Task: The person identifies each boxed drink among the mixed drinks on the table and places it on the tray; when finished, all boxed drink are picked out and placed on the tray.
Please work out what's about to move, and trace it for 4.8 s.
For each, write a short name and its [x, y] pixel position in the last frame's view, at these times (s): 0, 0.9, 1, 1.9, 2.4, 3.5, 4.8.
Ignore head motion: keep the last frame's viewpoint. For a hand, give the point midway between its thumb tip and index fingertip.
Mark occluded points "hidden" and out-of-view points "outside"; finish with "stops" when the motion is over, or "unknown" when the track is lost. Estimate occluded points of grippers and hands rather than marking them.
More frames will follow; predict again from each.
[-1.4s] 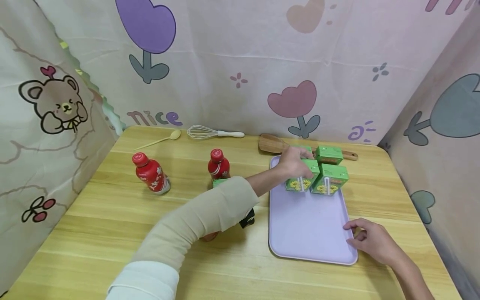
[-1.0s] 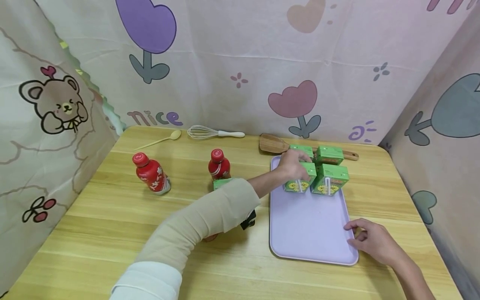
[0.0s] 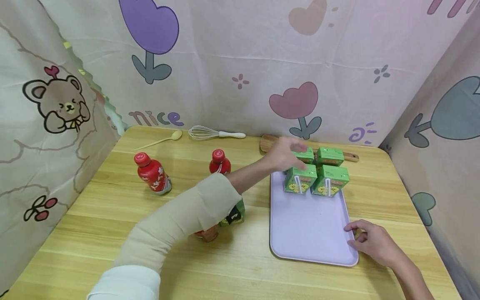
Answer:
left hand: [305, 159] [240, 174] [234, 176] [213, 189] [209, 190] [211, 189] [207, 177]

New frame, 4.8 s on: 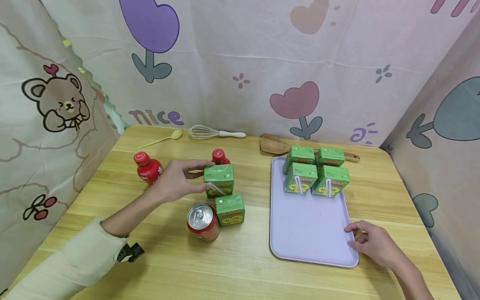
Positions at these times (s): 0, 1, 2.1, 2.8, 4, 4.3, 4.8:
green drink carton: [219, 180] [245, 170] [306, 204] [326, 210] [334, 205] stops
left hand: [206, 177] [233, 164] [296, 200] [319, 206] [332, 200] stops

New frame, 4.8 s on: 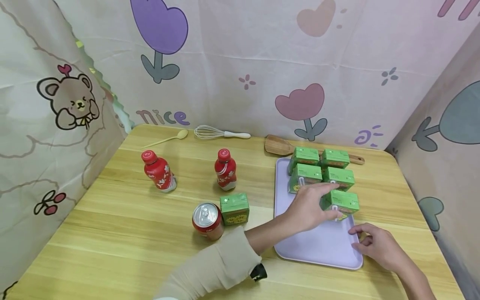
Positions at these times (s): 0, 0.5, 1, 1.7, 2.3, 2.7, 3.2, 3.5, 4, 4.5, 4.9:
green drink carton: [235, 209] [235, 209] [235, 209] [238, 206] [237, 204] [236, 205] [237, 199] [241, 194] [259, 195] [281, 204] [300, 209]
left hand: [338, 200] [290, 183] [242, 187] [236, 205] [233, 205] [235, 203] [237, 195] [242, 191] [258, 191] [280, 202] [297, 208]

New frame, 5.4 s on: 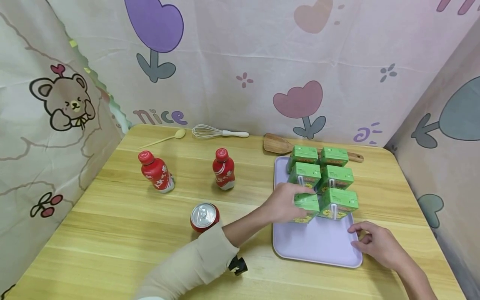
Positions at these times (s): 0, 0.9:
left hand: [308, 206] [318, 199]

